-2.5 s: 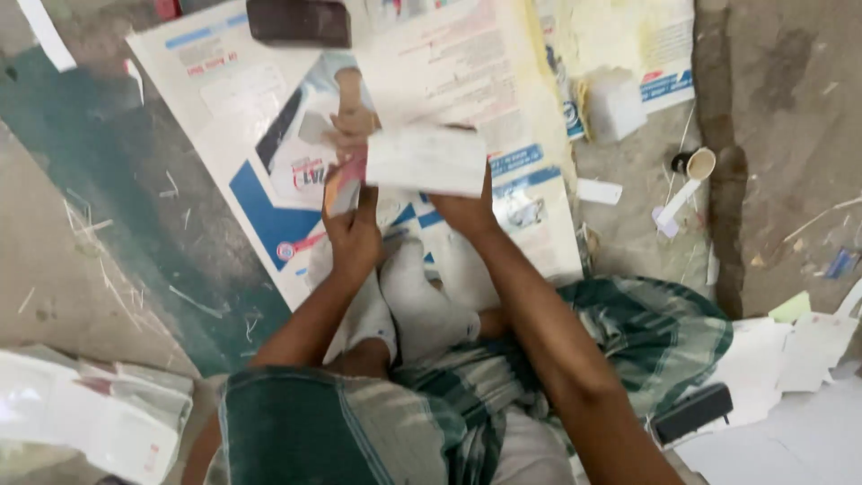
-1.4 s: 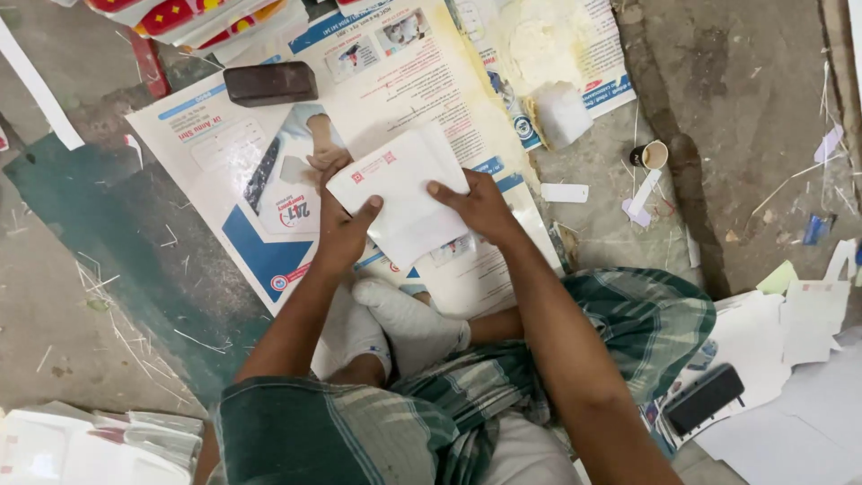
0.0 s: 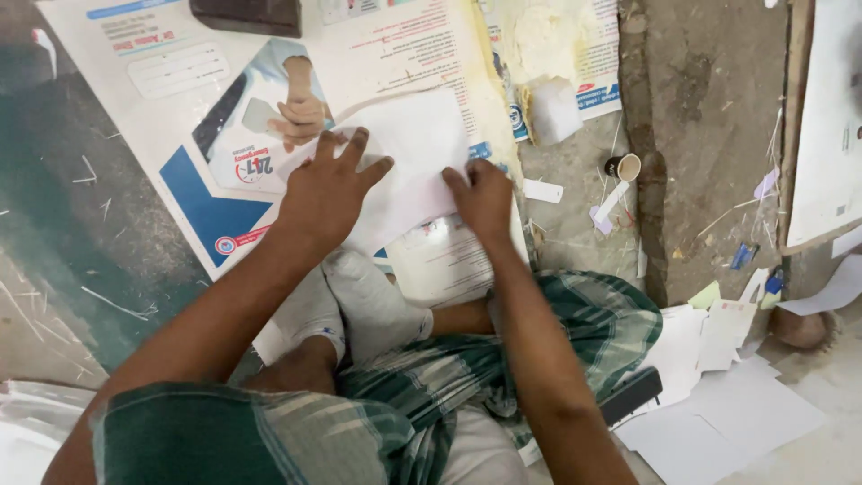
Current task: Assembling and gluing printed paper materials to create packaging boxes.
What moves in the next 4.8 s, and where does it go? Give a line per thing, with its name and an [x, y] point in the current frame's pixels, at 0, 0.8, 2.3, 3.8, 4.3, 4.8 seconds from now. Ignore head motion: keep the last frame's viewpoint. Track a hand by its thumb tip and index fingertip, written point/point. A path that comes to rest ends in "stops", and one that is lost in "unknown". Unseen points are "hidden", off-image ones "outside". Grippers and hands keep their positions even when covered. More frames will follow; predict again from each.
stack of white box blanks: [393, 164] [424, 154] [409, 145] [412, 148] [404, 144] [412, 147]
white glue spreader card: [552, 110] [552, 110] [481, 115] [507, 125] [471, 110] [496, 105]
left hand: [352, 177]/[387, 161] [359, 180]/[405, 153] [407, 191]/[352, 97] stops
right hand: [440, 172]/[459, 191] [500, 137]/[519, 140] [466, 132]/[486, 99] [495, 135]/[516, 99] [458, 123]/[483, 83] [478, 121]/[510, 87]

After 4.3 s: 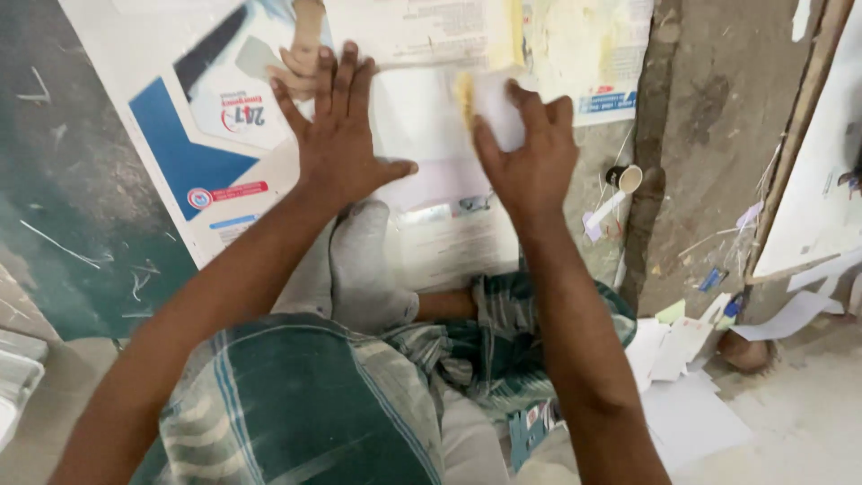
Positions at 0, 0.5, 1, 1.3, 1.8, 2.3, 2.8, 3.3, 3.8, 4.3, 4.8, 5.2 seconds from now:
stack of white box blanks: [418, 132] [425, 136] [399, 129] [425, 136] [400, 128] [418, 138] [419, 143] [178, 41] [96, 64] stops
stack of white box blanks: hidden hidden hidden hidden hidden hidden hidden [424, 141] [445, 137] [443, 147] [424, 148] [396, 145]
white glue spreader card: [492, 108] [518, 107] [446, 77] [573, 94] stops
left hand: [408, 177]/[362, 68] [412, 176]/[368, 70] [414, 174]/[363, 68] [413, 181]/[366, 76] [415, 176]/[365, 68] [416, 187]/[362, 66] [385, 123]/[363, 91] [123, 64]/[74, 33] [426, 130]/[415, 58] [428, 145]/[410, 98] [385, 166]/[387, 154] [348, 129]/[361, 93]
right hand: [480, 121]/[514, 85] [501, 123]/[541, 94] [434, 77]/[469, 45] [568, 104]/[601, 93] [428, 135]/[405, 78] [455, 193]/[451, 133] [527, 186]/[541, 127] [510, 240]/[505, 217] [405, 203]/[422, 157] [459, 201]/[515, 184] [482, 174]/[504, 163] [430, 197]/[427, 229]

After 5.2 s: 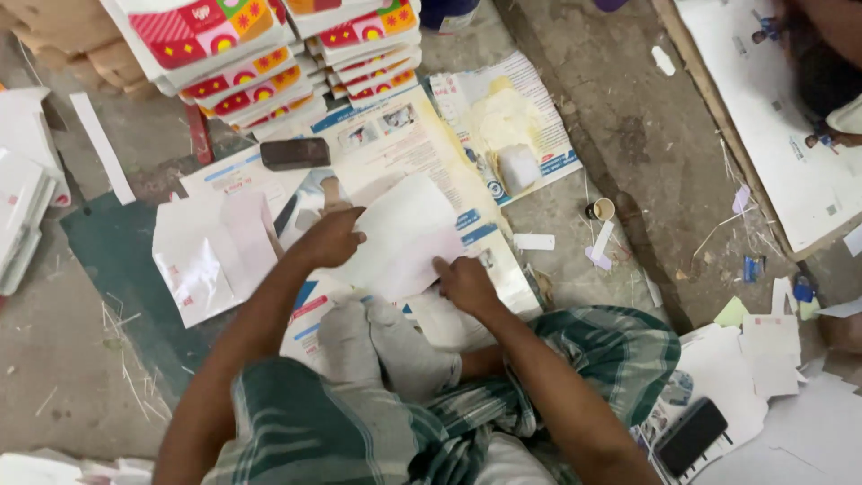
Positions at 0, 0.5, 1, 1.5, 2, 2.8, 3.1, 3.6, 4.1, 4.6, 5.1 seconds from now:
stack of white box blanks: [401, 237] [404, 272] [392, 265] [393, 260] [390, 260] [385, 263] [387, 259] [387, 259] [384, 254] stops
left hand: [364, 236]/[367, 212] [372, 251]/[373, 246] [352, 272]/[362, 251] [355, 272]/[363, 249] [356, 272]/[360, 252] [352, 274]/[356, 255] [353, 270]/[357, 255] [355, 265]/[357, 251] stops
right hand: [434, 262]/[444, 289] [450, 236]/[444, 224] [431, 238]/[424, 223] [434, 256]/[435, 247] [426, 235]/[423, 220] [420, 259]/[425, 251] [419, 257]/[423, 252] [415, 245]/[411, 222] [416, 256]/[419, 242] [414, 240]/[409, 221] [411, 252]/[416, 241]

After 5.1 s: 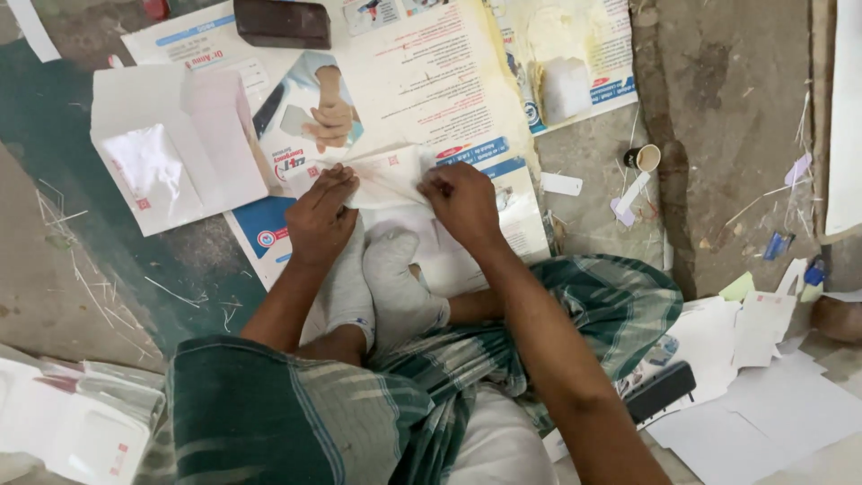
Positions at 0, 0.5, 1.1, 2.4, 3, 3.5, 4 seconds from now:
left hand: [349, 197]/[354, 177] [346, 200]/[353, 181] [345, 201]/[350, 184] [348, 195]/[348, 186] [338, 199]/[346, 184] [343, 199]/[341, 189] [339, 201]/[339, 187]
right hand: [423, 187]/[430, 173] [434, 167]/[431, 148] [420, 180]/[419, 150] [415, 178]/[411, 145] [414, 193]/[405, 166] [413, 192]/[416, 180] [404, 181]/[400, 155]

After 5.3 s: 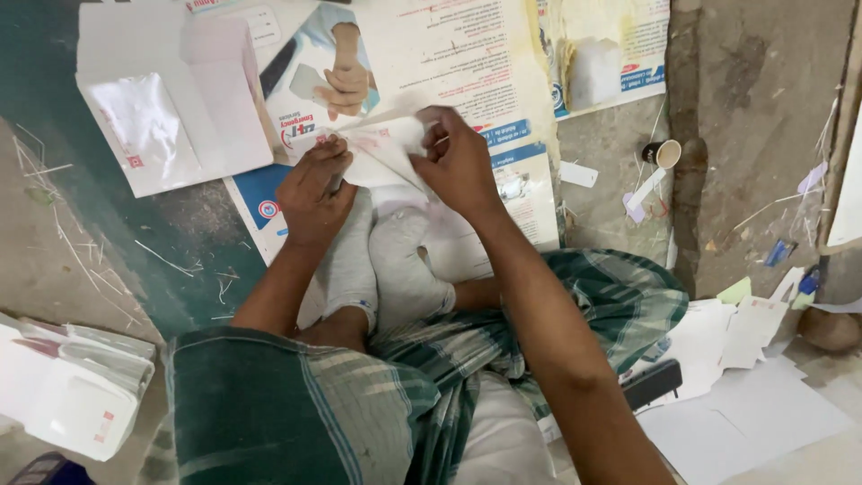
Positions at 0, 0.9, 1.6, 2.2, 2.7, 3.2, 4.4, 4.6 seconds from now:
left hand: [353, 169]/[347, 155] [348, 163]/[345, 157] [351, 167]/[345, 154] [343, 168]/[343, 157] [349, 172]/[340, 155] [341, 167]/[340, 154] [339, 172]/[330, 151] [342, 174]/[334, 162]
right hand: [411, 158]/[420, 122] [412, 165]/[406, 139] [412, 158]/[413, 120] [419, 162]/[407, 136] [412, 168]/[412, 160] [409, 163]/[404, 118] [414, 163]/[412, 150] [409, 154]/[407, 133]

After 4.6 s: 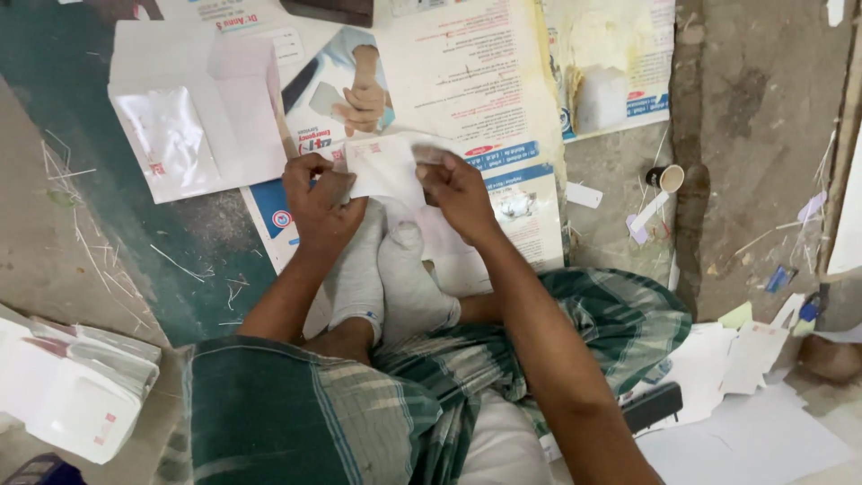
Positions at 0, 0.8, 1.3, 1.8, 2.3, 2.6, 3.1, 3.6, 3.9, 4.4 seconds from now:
stack of white box blanks: [197, 110] [197, 110] [197, 110] [198, 96] [239, 122] [349, 135] [397, 146] [400, 193] [391, 202] [371, 208]
stack of white box blanks: [388, 172] [426, 191] [423, 171] [423, 171] [423, 171] [423, 171] [423, 171] hidden hidden hidden
left hand: [354, 190]/[347, 178] [406, 181]/[393, 108] [317, 100]/[265, 68] [197, 128]/[186, 114] [195, 133]/[176, 124] [304, 156]/[319, 141] [325, 154]/[321, 111] [335, 160]/[349, 129] [332, 188]/[355, 172] [338, 238]/[345, 194]
right hand: [419, 172]/[418, 153] [469, 215]/[488, 194] [482, 193]/[516, 153] [254, 116]/[290, 81] [282, 118]/[283, 132] [397, 141]/[402, 130] [441, 186]/[437, 167] [416, 272]/[434, 286] [477, 175]/[475, 174] [469, 167]/[444, 159]

